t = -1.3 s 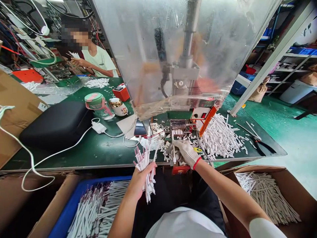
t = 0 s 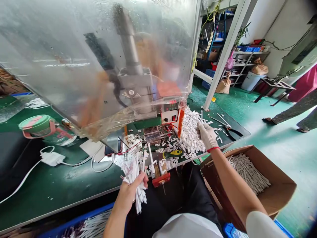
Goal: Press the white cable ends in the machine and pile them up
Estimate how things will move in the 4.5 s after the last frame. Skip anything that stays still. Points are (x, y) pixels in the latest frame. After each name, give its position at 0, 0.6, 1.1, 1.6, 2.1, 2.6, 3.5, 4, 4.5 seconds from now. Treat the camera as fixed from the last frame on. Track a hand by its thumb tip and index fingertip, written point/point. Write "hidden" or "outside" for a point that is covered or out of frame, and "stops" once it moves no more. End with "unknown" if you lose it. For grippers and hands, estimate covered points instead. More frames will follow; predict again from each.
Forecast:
bundle of white cables with red wire tips: (136, 180) (142, 172) (129, 189) (124, 201) (124, 199) (136, 194) (131, 217) (133, 220) (146, 229)
short white cable: (151, 157) (148, 160) (140, 168) (132, 174) (134, 173) (147, 168) (145, 189) (136, 190) (157, 205)
short white cable: hidden hidden (170, 158) (163, 158) (163, 157) (162, 157) (162, 158) (168, 173) (160, 205)
left hand: (147, 171)/(147, 172) (151, 162)/(145, 175) (141, 178)/(138, 193) (136, 185)/(134, 197) (137, 184)/(133, 197) (153, 184)/(147, 191) (145, 205)/(141, 224) (142, 202)/(149, 207) (159, 219)/(162, 234)
right hand: (198, 124)/(197, 131) (198, 130)/(199, 134) (167, 154)/(171, 162) (160, 152)/(163, 158) (160, 151)/(164, 158) (151, 170)/(159, 178) (158, 147)/(163, 152) (159, 155)/(163, 162) (160, 190)/(165, 195)

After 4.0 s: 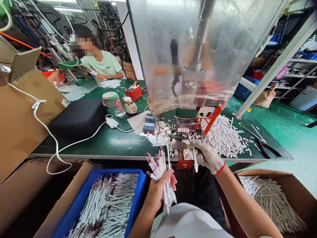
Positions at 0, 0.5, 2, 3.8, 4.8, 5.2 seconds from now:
bundle of white cables with red wire tips: (163, 180) (170, 192) (144, 228) hidden hidden hidden
scraper with yellow-green handle: (184, 145) (184, 145) (184, 145) (184, 145) (199, 142) (196, 136)
short white cable: (169, 160) (181, 179) hidden hidden hidden hidden
short white cable: (195, 159) (184, 180) hidden hidden hidden hidden
left hand: (172, 170)/(175, 177) (181, 190)/(181, 203) (148, 212)/(151, 218) unknown
right hand: (190, 141)/(191, 148) (186, 168)/(188, 174) (158, 186)/(158, 188) (202, 151)/(199, 147) (207, 151)/(206, 142) (200, 147)/(201, 145)

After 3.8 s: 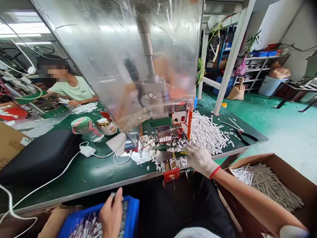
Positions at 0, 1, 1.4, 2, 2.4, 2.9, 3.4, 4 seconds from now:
scraper with yellow-green handle: (176, 154) (180, 147) (173, 142) (174, 146) (183, 152) (189, 150) (198, 157) (199, 170)
right hand: (188, 155)/(185, 152) (191, 154)/(188, 145) (180, 152)/(183, 150) (178, 149)/(179, 143) (188, 153)/(185, 150) (194, 151)/(190, 147) (205, 159)/(200, 155) (209, 169)/(202, 165)

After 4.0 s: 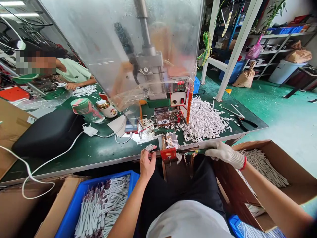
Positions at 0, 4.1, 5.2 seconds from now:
scraper with yellow-green handle: (194, 151) (172, 135) (172, 135)
right hand: (205, 151)/(198, 148) (214, 107)/(215, 106) (215, 131)/(213, 129)

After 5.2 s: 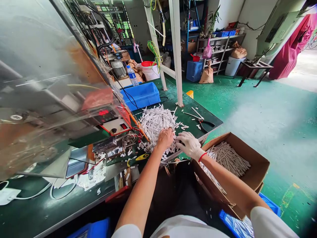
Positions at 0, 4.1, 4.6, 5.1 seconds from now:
large bunch of white cables: (220, 165) hidden (179, 120) (170, 129)

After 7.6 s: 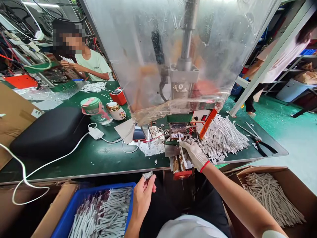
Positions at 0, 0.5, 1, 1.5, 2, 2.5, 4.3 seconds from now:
short white cable: (183, 154) (182, 155) (183, 154) (183, 154) (182, 153) (163, 168) (174, 146)
short white cable: hidden hidden hidden hidden (240, 115) (184, 154) (182, 153)
left hand: (155, 175)/(155, 181) (159, 171)/(159, 177) (183, 151)/(179, 153) (186, 145)/(182, 149) (185, 145)/(183, 151) (165, 160)/(164, 167) (185, 145)/(181, 151)
right hand: (179, 142)/(183, 147) (179, 141)/(182, 145) (204, 142)/(204, 145) (235, 122)/(236, 121) (237, 115)/(236, 121) (181, 145)/(184, 151) unknown

